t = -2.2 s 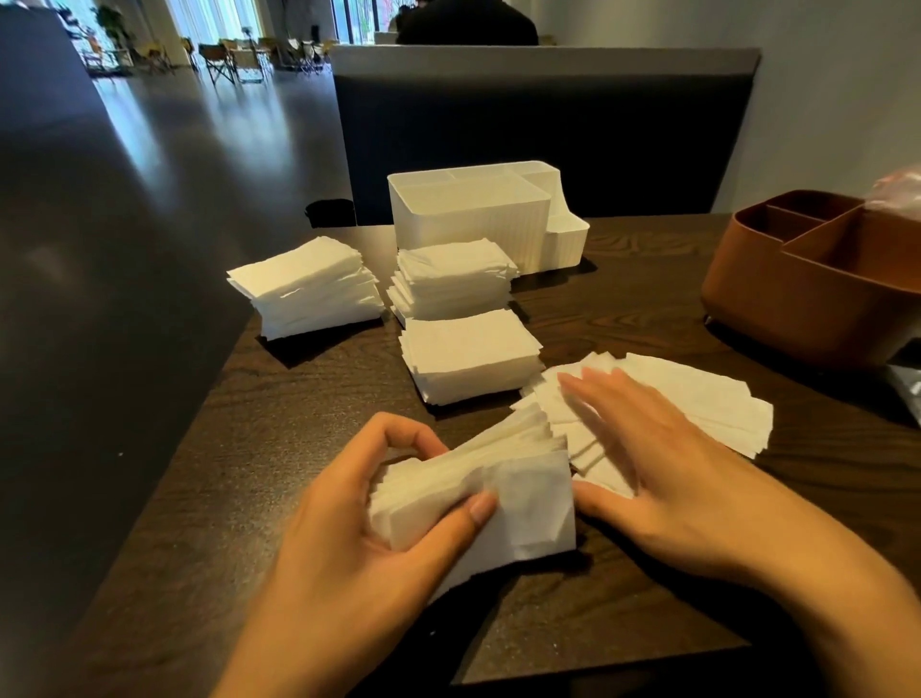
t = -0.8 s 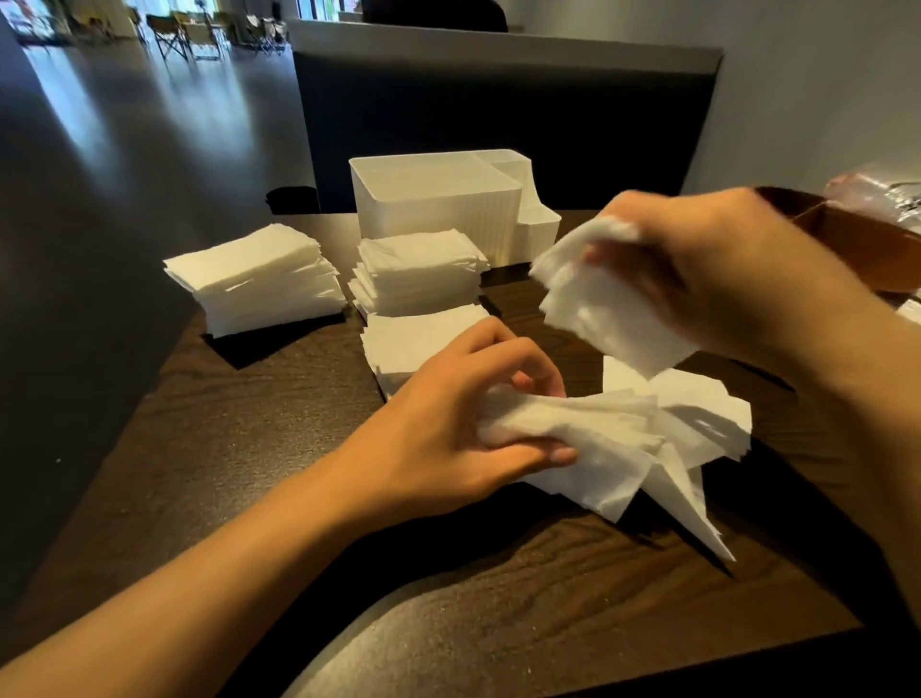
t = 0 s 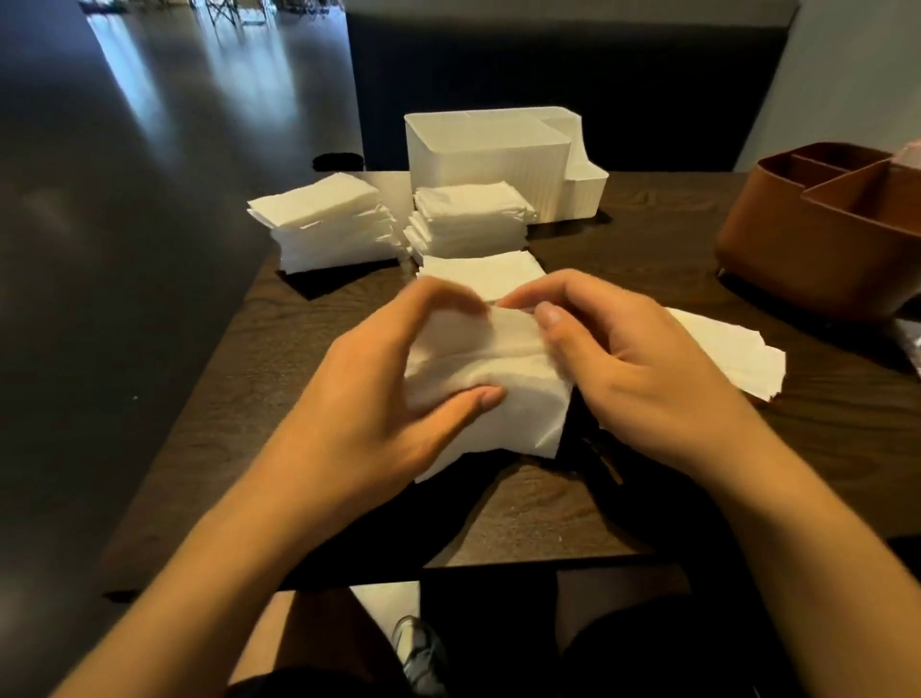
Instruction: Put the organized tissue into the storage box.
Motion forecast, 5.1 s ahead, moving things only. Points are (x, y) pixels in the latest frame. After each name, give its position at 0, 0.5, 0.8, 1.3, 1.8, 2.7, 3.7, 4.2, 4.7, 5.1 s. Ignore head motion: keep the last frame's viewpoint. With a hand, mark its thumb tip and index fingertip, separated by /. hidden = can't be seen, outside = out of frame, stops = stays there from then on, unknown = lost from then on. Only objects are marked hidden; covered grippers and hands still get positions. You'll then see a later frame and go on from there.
thick stack of white tissues: (486, 381) (476, 371) (483, 391) (475, 367) (493, 345) (522, 364) (549, 363) (526, 359) (516, 365) (535, 342)
left hand: (507, 398)/(484, 310) (509, 412)/(435, 263) (512, 415)/(495, 314) (490, 403)/(436, 287) (485, 379)/(454, 302) (534, 306)/(565, 310) (530, 330)/(591, 340) (488, 300)/(542, 300) (477, 285)/(552, 300) (515, 293)/(530, 285)
right hand: (540, 309)/(505, 306) (543, 285)/(536, 275) (518, 296)/(507, 316) (482, 375)/(497, 283) (520, 369)/(538, 273) (575, 319)/(561, 366) (627, 222)/(615, 292) (633, 232)/(607, 260) (535, 286)/(546, 326) (525, 314)/(518, 311)

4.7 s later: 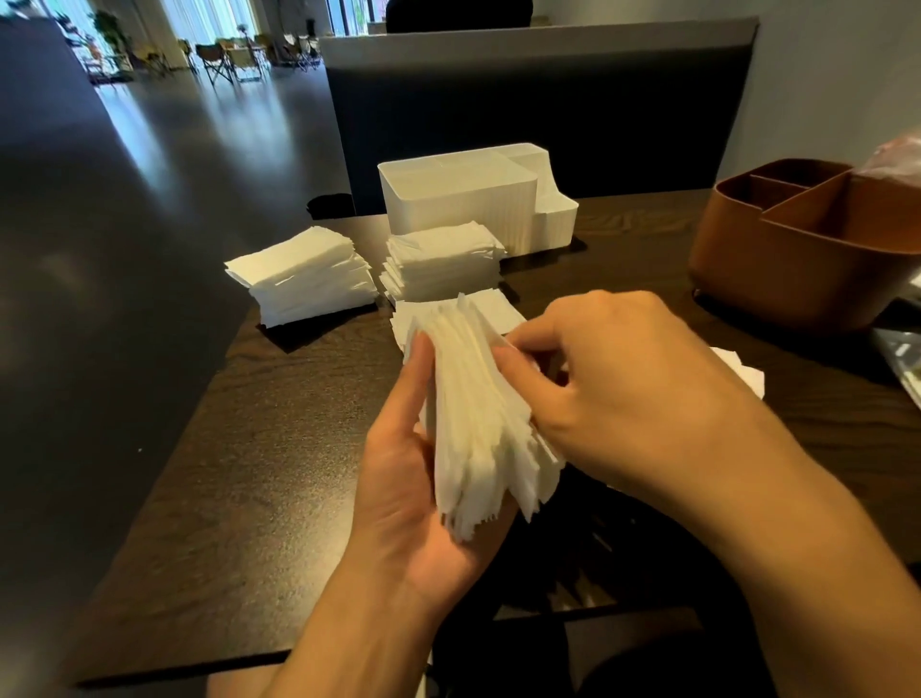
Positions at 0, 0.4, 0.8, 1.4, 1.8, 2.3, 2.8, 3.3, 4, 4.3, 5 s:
thick stack of white tissues: (478, 414) (490, 392) (473, 414) (478, 421) (490, 417) (575, 358) (567, 319) (601, 337) (591, 281) (599, 390) (629, 394)
few folded white tissues: (740, 374) (740, 374) (740, 374) (740, 374) (740, 374) (701, 374) (713, 320) hidden hidden hidden hidden
few folded white tissues: (652, 453) (652, 453) (652, 453) (652, 453) (652, 453) (652, 453) (652, 453) (659, 453) (628, 437) hidden hidden
left hand: (434, 337)/(510, 345) (470, 344)/(493, 330) (474, 444)/(430, 349) (486, 450)/(463, 346) (479, 429)/(470, 372) (567, 320)/(567, 305) (532, 298)/(556, 287) (574, 322)/(613, 323) (553, 303)/(588, 275) (589, 363)/(606, 326) (629, 403)/(600, 299)
right hand: (488, 336)/(508, 371) (453, 381)/(471, 364) (486, 439)/(471, 331) (517, 350)/(489, 376) (592, 325)/(568, 315) (660, 375)/(702, 340) (725, 286)/(724, 334) (714, 375)/(734, 446) (602, 429)/(593, 399) (608, 389)/(586, 370) (648, 337)/(604, 260)

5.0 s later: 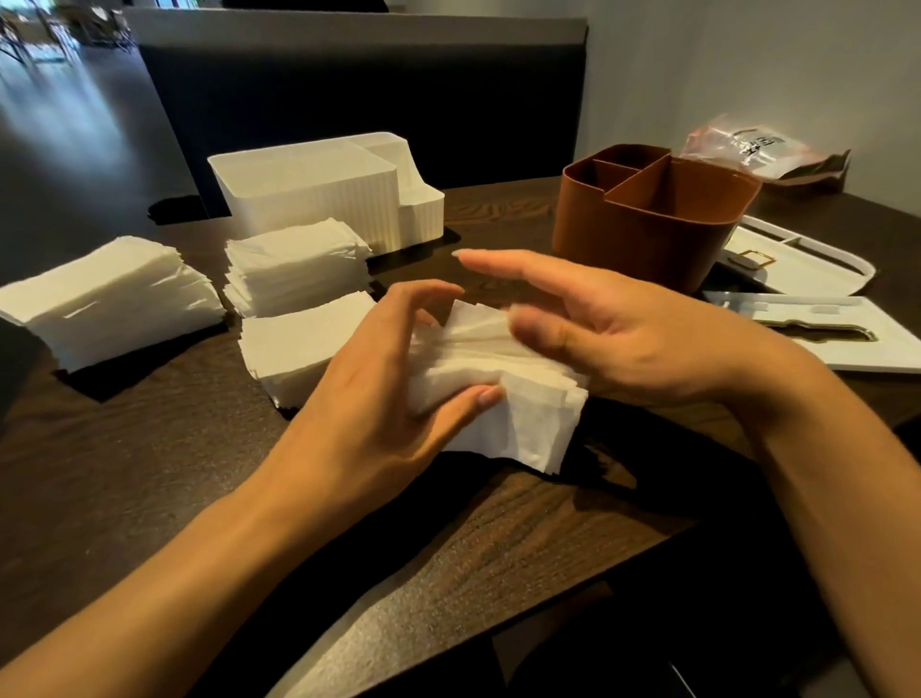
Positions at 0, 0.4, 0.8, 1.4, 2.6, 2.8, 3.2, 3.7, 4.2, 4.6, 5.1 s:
thick stack of white tissues: (504, 389) (486, 375) (477, 373) (475, 374) (470, 378) (469, 379) (475, 378) (474, 379) (486, 375) (486, 386) (520, 351)
left hand: (504, 399)/(464, 292) (480, 426)/(458, 310) (485, 432)/(457, 293) (478, 410)/(454, 306) (484, 411)/(478, 304) (481, 408)/(473, 295) (480, 404)/(473, 294) (480, 406)/(472, 303) (461, 347)/(497, 347) (446, 377)/(479, 368) (506, 367)/(497, 331)
right hand: (511, 328)/(461, 250) (503, 346)/(496, 302) (511, 297)/(493, 294) (501, 302)/(491, 314) (504, 285)/(496, 304) (499, 290)/(503, 286) (510, 306)/(495, 276) (482, 327)/(481, 308) (548, 441)/(523, 272) (502, 463)/(575, 224) (543, 359)/(542, 285)

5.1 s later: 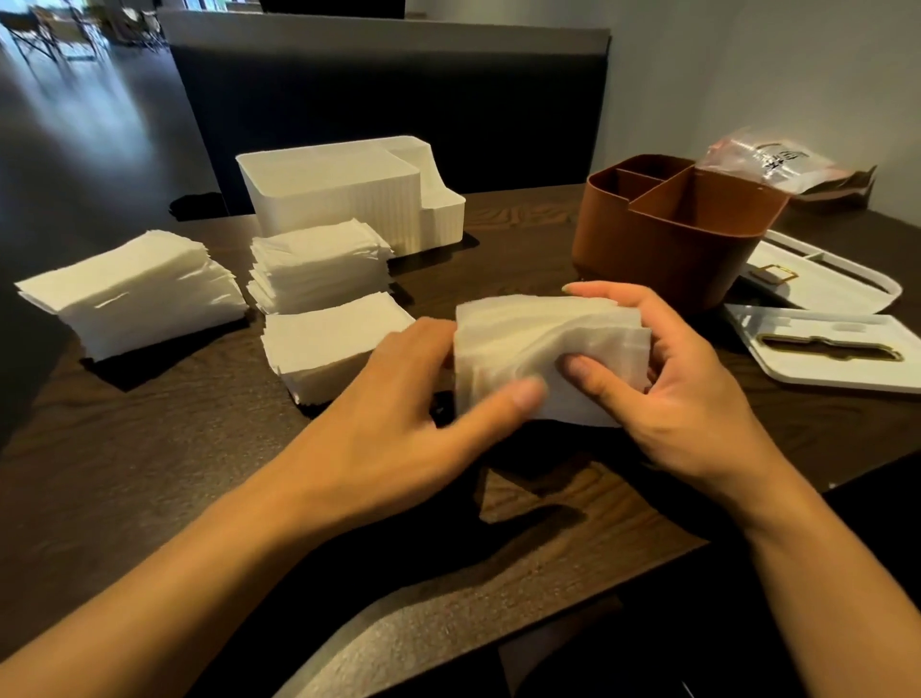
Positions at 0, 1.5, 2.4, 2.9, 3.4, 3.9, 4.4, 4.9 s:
thick stack of white tissues: (547, 357) (527, 397) (517, 384) (515, 370) (529, 368) (529, 379) (526, 385) (530, 397)
left hand: (537, 373)/(524, 336) (525, 394)/(503, 328) (483, 358)/(519, 367) (476, 365)/(516, 369) (527, 362)/(485, 306) (532, 438)/(481, 269) (531, 423)/(495, 312) (533, 421)/(507, 313)
right hand: (570, 366)/(569, 292) (545, 239)/(541, 232) (527, 288)/(486, 278) (542, 464)/(511, 322) (553, 403)/(529, 307) (538, 424)/(515, 329) (526, 384)/(529, 292) (560, 341)/(552, 334)

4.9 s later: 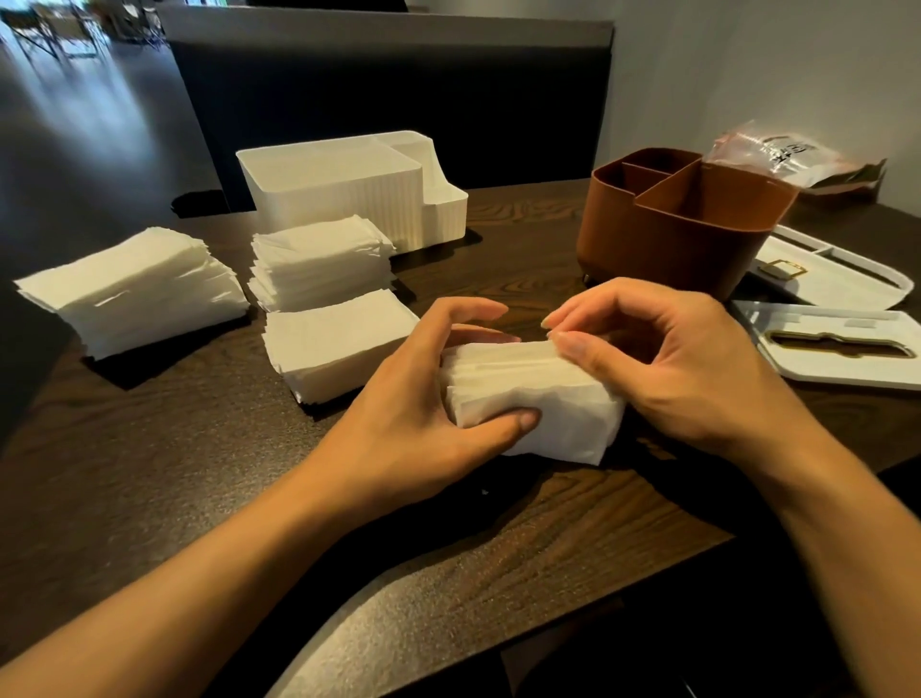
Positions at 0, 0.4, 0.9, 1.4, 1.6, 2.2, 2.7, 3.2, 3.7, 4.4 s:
thick stack of white tissues: (532, 396) (531, 393) (536, 394) (537, 399) (536, 398) (519, 399) (520, 367) (523, 377) (519, 365) hidden
left hand: (536, 421)/(509, 311) (536, 412)/(509, 315) (533, 407)/(514, 318) (535, 404)/(519, 321) (531, 396)/(524, 328) (518, 389)/(515, 342) (548, 433)/(525, 311) (527, 403)/(519, 315) (545, 426)/(543, 338) (496, 412)/(514, 352)
right hand: (563, 338)/(555, 331) (572, 305)/(561, 304) (579, 304)/(570, 304) (578, 281)/(575, 269) (588, 267)/(588, 252) (610, 223)/(617, 226) (552, 364)/(554, 362) (636, 290)/(625, 298) (528, 396)/(533, 386) (540, 342)/(538, 342)

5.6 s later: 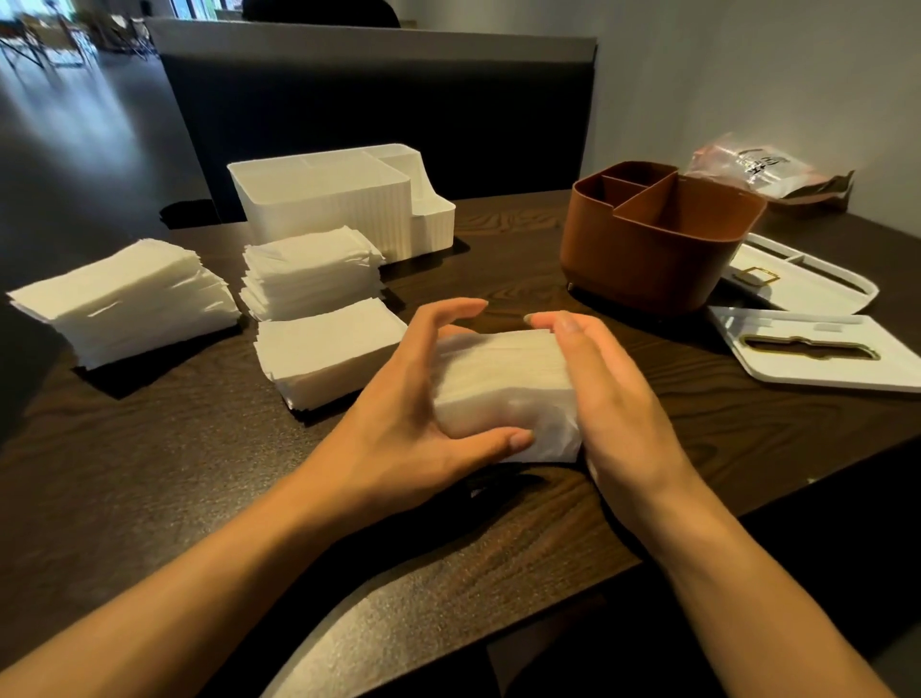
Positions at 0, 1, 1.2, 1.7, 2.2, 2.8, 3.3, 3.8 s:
thick stack of white tissues: (507, 391) (463, 358) (399, 299) (326, 313) (337, 331) (286, 333) stops
left hand: (529, 442)/(488, 302) (456, 325)/(446, 303) (392, 264)/(383, 264) (284, 257)/(230, 274) (290, 292)/(248, 340) (474, 275)/(434, 319) (684, 354)/(639, 376) (621, 329)/(590, 362)
right hand: (564, 317)/(524, 318) (505, 330)/(483, 323) (429, 242)/(427, 269) (343, 250)/(364, 270) (353, 271)/(396, 276) (464, 249)/(474, 259) (674, 349)/(662, 354) (652, 346)/(642, 349)

